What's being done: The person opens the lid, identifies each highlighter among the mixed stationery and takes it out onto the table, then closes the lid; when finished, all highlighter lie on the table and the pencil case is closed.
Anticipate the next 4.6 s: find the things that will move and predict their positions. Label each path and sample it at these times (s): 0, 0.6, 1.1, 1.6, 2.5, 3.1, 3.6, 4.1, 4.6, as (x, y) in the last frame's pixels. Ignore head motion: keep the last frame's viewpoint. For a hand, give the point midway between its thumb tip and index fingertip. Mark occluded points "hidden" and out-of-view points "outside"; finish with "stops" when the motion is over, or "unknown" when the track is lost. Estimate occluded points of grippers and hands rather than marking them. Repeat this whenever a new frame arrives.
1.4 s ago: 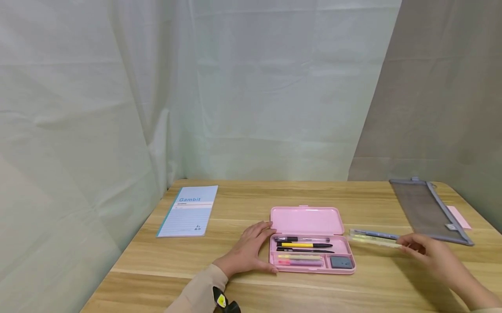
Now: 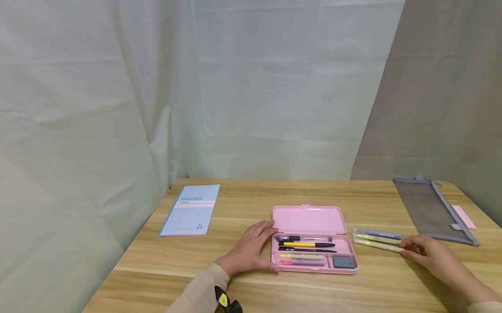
right hand: (393, 252) (396, 247) (387, 236) (371, 231) (330, 253) (315, 266) (311, 270) stops

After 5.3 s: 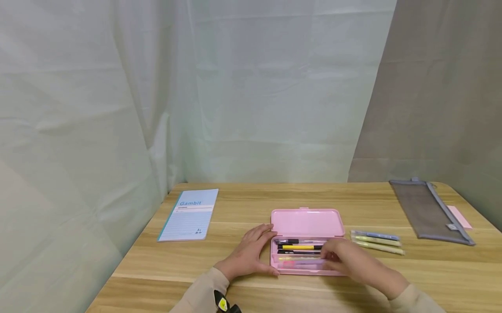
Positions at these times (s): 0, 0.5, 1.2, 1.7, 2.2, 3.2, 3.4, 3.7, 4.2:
pink-purple highlighter: (303, 262) (311, 256) (326, 251) (338, 249) (350, 249) (372, 249) (374, 249) (379, 251) (381, 252)
right hand: (313, 265) (323, 260) (337, 256) (350, 255) (363, 255) (384, 256) (388, 257) (392, 258) (393, 259)

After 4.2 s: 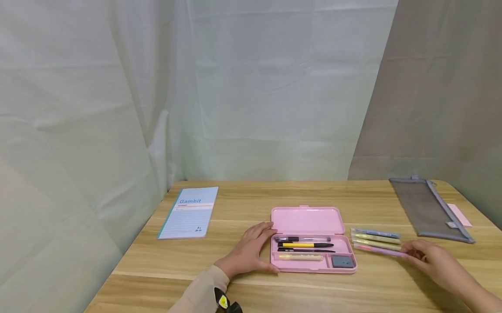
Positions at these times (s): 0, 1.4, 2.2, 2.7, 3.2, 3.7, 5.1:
right hand: (393, 257) (395, 260) (391, 245) (374, 235) (349, 241) (322, 258) (308, 265)

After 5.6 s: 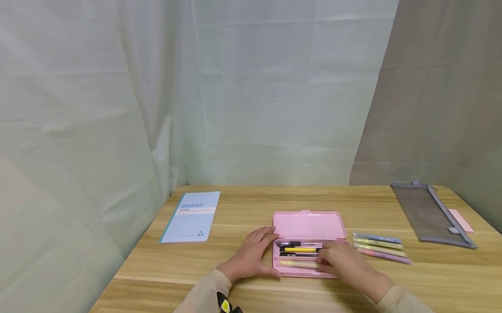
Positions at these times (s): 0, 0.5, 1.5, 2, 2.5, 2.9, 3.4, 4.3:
pale yellow highlighter: (302, 263) (302, 266) (307, 262) (321, 255) (337, 253) (353, 252) (367, 254) (385, 260)
right hand: (310, 269) (311, 267) (318, 261) (331, 257) (351, 255) (370, 256) (386, 259) (406, 266)

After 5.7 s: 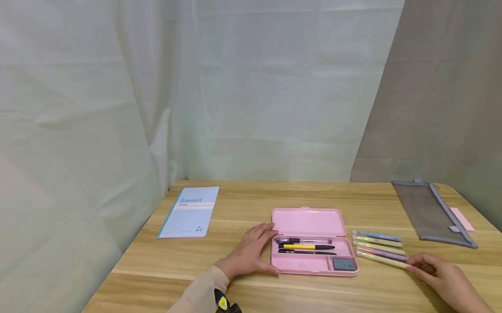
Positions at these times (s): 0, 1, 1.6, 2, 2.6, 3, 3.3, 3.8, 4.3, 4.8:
pale yellow highlighter: (384, 260) (394, 263) stops
right hand: (400, 268) (402, 265) (385, 245) (361, 232) (340, 227) (336, 229) (337, 230) (337, 229) (338, 223) (340, 210)

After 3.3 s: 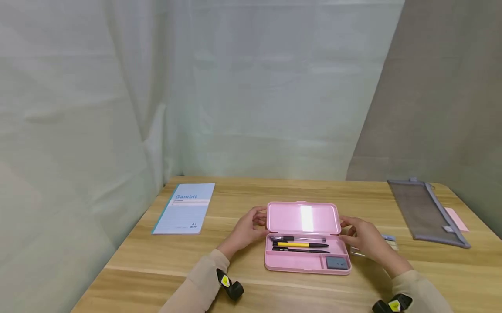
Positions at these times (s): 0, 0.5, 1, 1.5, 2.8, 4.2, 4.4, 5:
pink plastic pencil case: (306, 239) (306, 239) (306, 239) (307, 242) (307, 251) stops
left hand: (261, 220) (260, 218) (260, 218) (263, 226) (265, 231) (282, 251) stops
right hand: (331, 229) (331, 228) (332, 222) (335, 209) (319, 225) (315, 256) stops

